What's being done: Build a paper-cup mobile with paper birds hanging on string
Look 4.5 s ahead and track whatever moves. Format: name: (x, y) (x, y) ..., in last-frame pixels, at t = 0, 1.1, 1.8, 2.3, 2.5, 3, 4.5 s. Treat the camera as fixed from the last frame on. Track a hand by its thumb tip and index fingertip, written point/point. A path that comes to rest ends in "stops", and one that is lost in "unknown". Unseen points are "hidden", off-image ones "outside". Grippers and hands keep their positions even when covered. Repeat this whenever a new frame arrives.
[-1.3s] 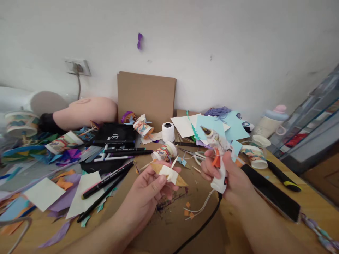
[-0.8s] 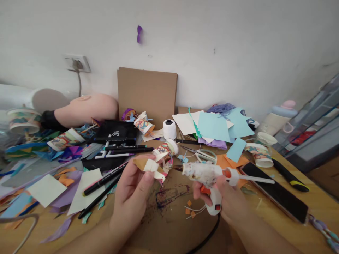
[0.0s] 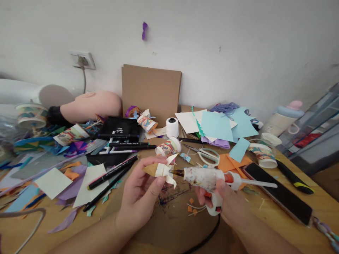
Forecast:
white hot glue gun: (211, 182) (212, 182) (212, 183) (213, 183) (212, 183) (212, 181) (154, 203)
tan and cream paper bird: (163, 171) (163, 171) (163, 171) (163, 171) (163, 171) (165, 170) (115, 162)
left hand: (163, 175)/(165, 164) (163, 175)/(164, 164) (164, 175)/(164, 163) (164, 174)/(165, 163) (164, 175)/(165, 164) (165, 174)/(165, 164) (121, 164)/(117, 153)
right hand: (215, 178)/(199, 200) (213, 178)/(209, 203) (213, 178)/(211, 205) (214, 178)/(211, 205) (212, 178)/(210, 204) (211, 177)/(201, 195) (166, 194)/(159, 194)

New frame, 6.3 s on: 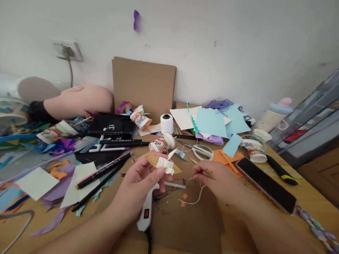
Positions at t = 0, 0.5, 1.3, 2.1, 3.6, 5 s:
tan and cream paper bird: (165, 165) (165, 165) (172, 171) (178, 181) (176, 186) (175, 188)
short white string: (193, 177) (195, 174) (199, 158) (188, 185) hidden hidden
left hand: (166, 168)/(167, 160) (166, 167)/(166, 160) (172, 173)/(174, 166) (183, 185)/(183, 177) (182, 186)/(181, 182) (183, 193)/(180, 183)
right hand: (195, 176)/(193, 180) (199, 176)/(197, 174) (204, 158)/(199, 166) (194, 185)/(197, 198) (190, 191)/(193, 202) (187, 190)/(188, 196)

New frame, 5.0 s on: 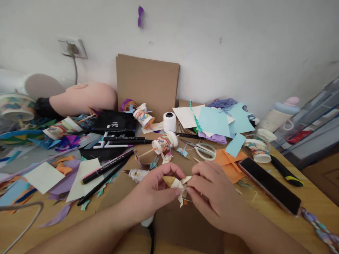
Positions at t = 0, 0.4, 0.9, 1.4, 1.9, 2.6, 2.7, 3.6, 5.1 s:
tan and cream paper bird: (179, 186) (179, 187) (182, 188) (183, 184) (177, 176) (178, 176) (178, 176) (181, 179) (180, 178)
short white string: hidden (202, 187) (205, 184) (208, 181) hidden hidden hidden hidden hidden
small orange paper square: (196, 176) (196, 176) (196, 176) (196, 176) (196, 176) (197, 174) (197, 174) (188, 180) (185, 180)
left hand: (186, 191)/(184, 181) (187, 191)/(184, 180) (186, 189)/(184, 179) (188, 186)/(182, 178) (180, 176)/(175, 169) (182, 176)/(177, 170) (182, 176)/(177, 170) (185, 182)/(182, 175) (186, 182)/(181, 174)
right hand: (190, 188)/(191, 194) (188, 185)/(189, 190) (187, 182)/(188, 184) (190, 179)/(187, 179) (203, 170)/(200, 172) (197, 172)/(197, 175) (198, 167)/(198, 172) (188, 178)/(192, 183) (188, 177)/(194, 182)

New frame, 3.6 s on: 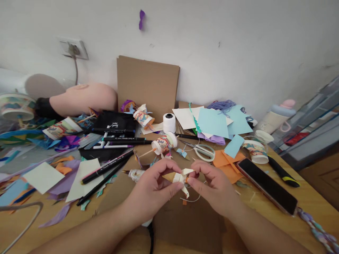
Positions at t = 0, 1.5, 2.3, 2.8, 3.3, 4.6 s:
tan and cream paper bird: (180, 179) (180, 178) (181, 179) (179, 183) (179, 187) (181, 193)
left hand: (185, 181)/(181, 175) (185, 181)/(181, 174) (188, 184)/(182, 175) (188, 185)/(182, 174) (185, 190)/(183, 176) (186, 199)/(185, 182)
right hand: (187, 178)/(192, 183) (187, 177)/(193, 182) (187, 179)/(189, 172) (184, 186)/(188, 178) (184, 197)/(184, 182) (212, 167)/(212, 168)

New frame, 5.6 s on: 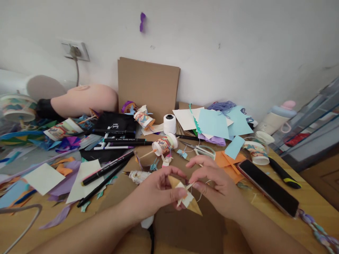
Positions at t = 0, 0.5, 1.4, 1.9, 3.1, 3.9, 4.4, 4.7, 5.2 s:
white hot glue gun: (139, 177) (139, 177) (139, 177) (148, 195) (162, 186) (216, 147) (210, 164) (211, 169) (209, 170)
tan and cream paper bird: (185, 196) (189, 176) (193, 158) stops
pink and blue paper bird: hidden hidden hidden hidden hidden (158, 150) (170, 165) (180, 179) (180, 183)
short white string: (207, 182) (202, 166) (197, 151) hidden hidden hidden hidden hidden hidden
left hand: (191, 192)/(185, 179) (159, 160)/(162, 159) (138, 154)/(133, 148) (120, 141)/(108, 134) unknown

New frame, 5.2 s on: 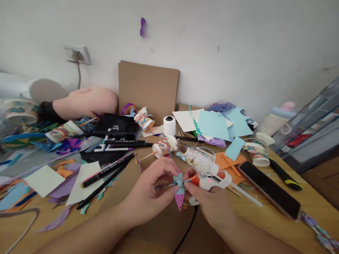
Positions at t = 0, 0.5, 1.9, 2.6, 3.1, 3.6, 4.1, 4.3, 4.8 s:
white hot glue gun: (208, 171) (209, 170) (207, 178) (202, 182) stops
pink and blue paper bird: (179, 185) (179, 182) (154, 158) (160, 162) stops
left hand: (178, 187)/(178, 182) (181, 178)/(170, 181) (155, 156)/(149, 163) (159, 160)/(154, 169) stops
right hand: (184, 181)/(184, 182) (188, 180)/(186, 176) (207, 178)/(191, 183) (197, 180)/(191, 202) (197, 176)/(195, 201) (196, 176)/(195, 201) (197, 176)/(196, 201) (197, 176)/(196, 200) (197, 175)/(193, 200)

